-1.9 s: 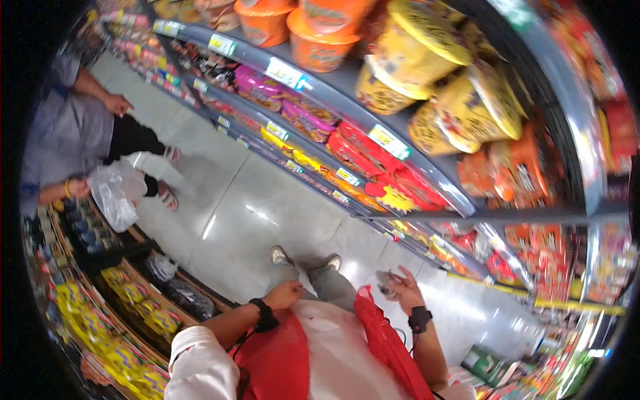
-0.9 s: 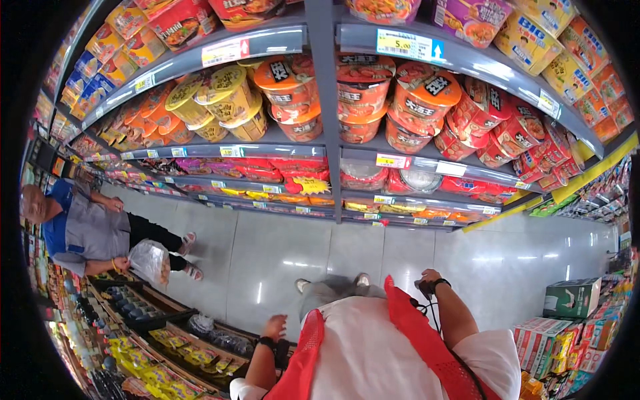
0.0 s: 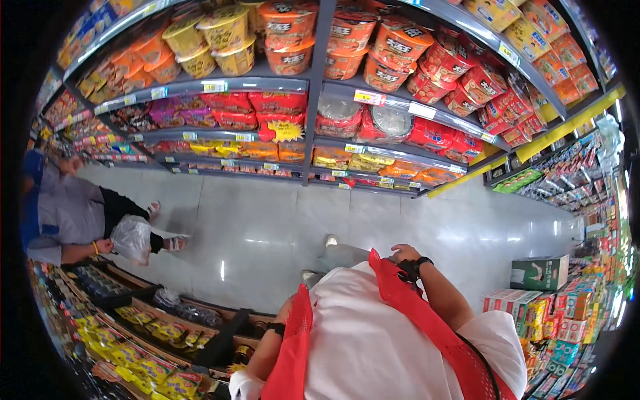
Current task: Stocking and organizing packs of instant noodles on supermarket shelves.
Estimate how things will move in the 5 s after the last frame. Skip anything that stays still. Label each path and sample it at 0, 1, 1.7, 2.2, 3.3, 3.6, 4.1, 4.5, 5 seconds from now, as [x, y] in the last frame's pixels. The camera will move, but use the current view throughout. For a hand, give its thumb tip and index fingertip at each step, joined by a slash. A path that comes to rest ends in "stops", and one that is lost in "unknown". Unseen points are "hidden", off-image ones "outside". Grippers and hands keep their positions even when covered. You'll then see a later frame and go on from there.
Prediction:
yellow multipack of instant noodles: [368, 162] [368, 162] [367, 165] [366, 167] [367, 199] [335, 222] [308, 259] [313, 256] [321, 222]
small gray wiping cloth: hidden [386, 205] [360, 183] [367, 178] [376, 223] [369, 236] [367, 250] [300, 195] [337, 186]
left hand: [304, 301]/[306, 299] [336, 308]/[331, 310] [351, 323]/[348, 324] [351, 311]/[351, 311] [338, 292]/[340, 291] [306, 273]/[311, 268] [271, 264]/[287, 242] [275, 250]/[292, 230] [296, 209]/[317, 200]
right hand: [389, 259]/[390, 252] [387, 194]/[384, 197] [370, 169]/[363, 170] [375, 165]/[371, 165] [377, 204]/[376, 209] [359, 221]/[363, 228] [347, 240]/[351, 248] [340, 221]/[318, 207] [333, 237]/[318, 207]

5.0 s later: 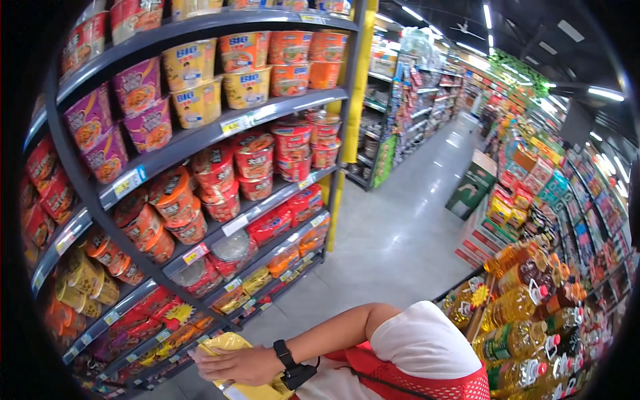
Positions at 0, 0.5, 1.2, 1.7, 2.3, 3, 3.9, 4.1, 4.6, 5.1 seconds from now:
yellow multipack of instant noodles: [240, 365] [227, 384] [255, 394] [282, 370] [327, 356] [278, 373] [246, 382] [241, 380] [235, 382] [249, 363]
small gray wiping cloth: [203, 350] outside [227, 385] [326, 369] [284, 380] [241, 387] [226, 345] [249, 352] [299, 362] [275, 387]
left hand: [215, 371]/[223, 353] outside/[221, 380] outside/[242, 393] [270, 396]/[264, 368] [298, 382]/[299, 359] [263, 394]/[265, 369] outside/[236, 384] outside/[241, 384] outside/[234, 384] [274, 391]/[256, 369]
right hand: [232, 381]/[205, 371] outside [265, 393]/outside [338, 359]/[330, 364] [276, 328]/[272, 348] [259, 390]/[254, 385] [231, 330]/[215, 336] [246, 354]/[229, 354] [308, 359]/[306, 362] [316, 373]/[302, 385]

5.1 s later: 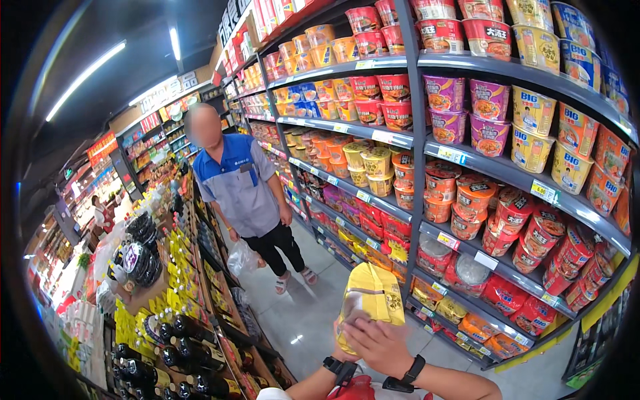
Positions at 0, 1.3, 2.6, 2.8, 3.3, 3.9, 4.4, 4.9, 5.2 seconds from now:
yellow multipack of instant noodles: [372, 303] [393, 333] [442, 337] [449, 336] [450, 322] stops
small gray wiping cloth: [352, 316] [428, 347] [435, 351] [440, 349] [441, 341] [444, 342] [451, 340] [441, 330] [443, 331]
left hand: [347, 321]/[367, 309] [365, 318]/[381, 318] [370, 361]/[375, 365] [359, 371]/[365, 374] [340, 377]/[343, 380] [338, 380]/[342, 385] [337, 383]/[340, 388] [329, 384]/[334, 389] [386, 348]/[387, 351]
right hand: [365, 349]/[353, 336] [434, 313]/[418, 315] [446, 337]/[440, 340] [453, 338]/[446, 340] [454, 327]/[446, 331] [455, 326]/[448, 332] [461, 324]/[454, 329] [464, 319]/[456, 319] [468, 323]/[456, 321]

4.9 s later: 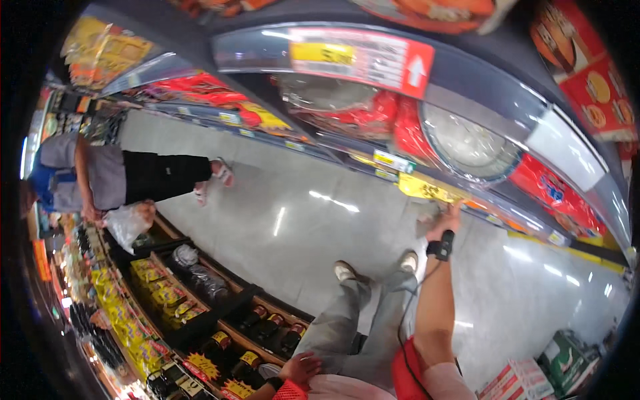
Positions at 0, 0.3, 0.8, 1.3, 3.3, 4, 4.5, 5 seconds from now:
small gray wiping cloth: [428, 222] [432, 224] [457, 230] [458, 211] hidden [527, 313] [483, 273] [484, 222]
left hand: [303, 355]/[314, 355] [344, 293]/[349, 292] [432, 188]/[424, 179] [440, 169]/[429, 154] [371, 363]/[366, 354] [394, 368]/[381, 350] [406, 398]/[401, 387] [399, 397]/[395, 398]
right hand: [466, 200]/[448, 191] [472, 205]/[448, 196] [472, 202]/[472, 200] [470, 184]/[460, 186] [462, 304]/[469, 293] [523, 304]/[523, 301] [493, 251]/[487, 257] [497, 203]/[488, 206]

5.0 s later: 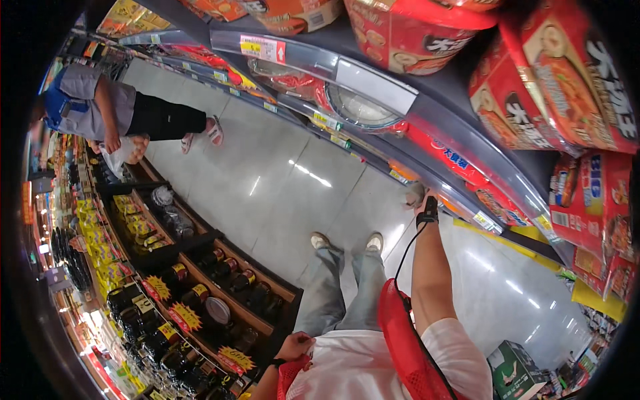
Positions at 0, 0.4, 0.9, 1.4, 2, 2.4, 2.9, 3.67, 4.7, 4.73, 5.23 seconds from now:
orange multipack of instant noodles: [408, 176] [409, 176] [419, 189] [413, 189] [415, 217] [382, 242] [304, 312] [272, 330] [177, 338] [173, 337] [189, 316]
small gray wiping cloth: [414, 194] [414, 199] [412, 214] [404, 217] [408, 244] [391, 266] [401, 287] [442, 384] [135, 335] [136, 335] [139, 349]
left hand: [314, 339]/[311, 341] [315, 339]/[312, 340] [316, 340]/[313, 340] [320, 336]/[319, 336] [326, 328]/[325, 315] [313, 291]/[319, 290] [280, 269]/[290, 259] [251, 308]/[266, 296] [181, 314]/[199, 300] [179, 314]/[197, 298] [190, 291]/[205, 280]
right hand: [429, 180]/[420, 181] [433, 181]/[423, 183] [430, 196]/[416, 201] [419, 201]/[410, 205] [419, 227]/[409, 236] [393, 243]/[387, 258] [359, 351]/[368, 359] [475, 360]/[428, 368] [157, 356]/[131, 332] [159, 357]/[134, 335] [155, 371]/[138, 354]

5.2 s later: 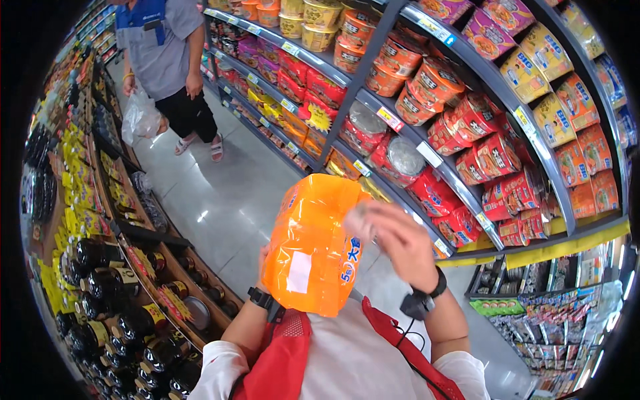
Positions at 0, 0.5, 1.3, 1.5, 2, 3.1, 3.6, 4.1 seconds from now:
orange multipack of instant noodles: [315, 245] hidden hidden hidden [424, 293] [400, 227] hidden hidden
small gray wiping cloth: [359, 222] [361, 282] [472, 265] [460, 255] [453, 253] [466, 204] [451, 275] hidden
right hand: [381, 235]/[369, 221] [376, 285]/[369, 275] [482, 269]/[466, 266] [469, 261]/[458, 261] [465, 251]/[457, 250] [471, 217]/[469, 196] [454, 293]/[444, 269] [497, 271]/[492, 250]

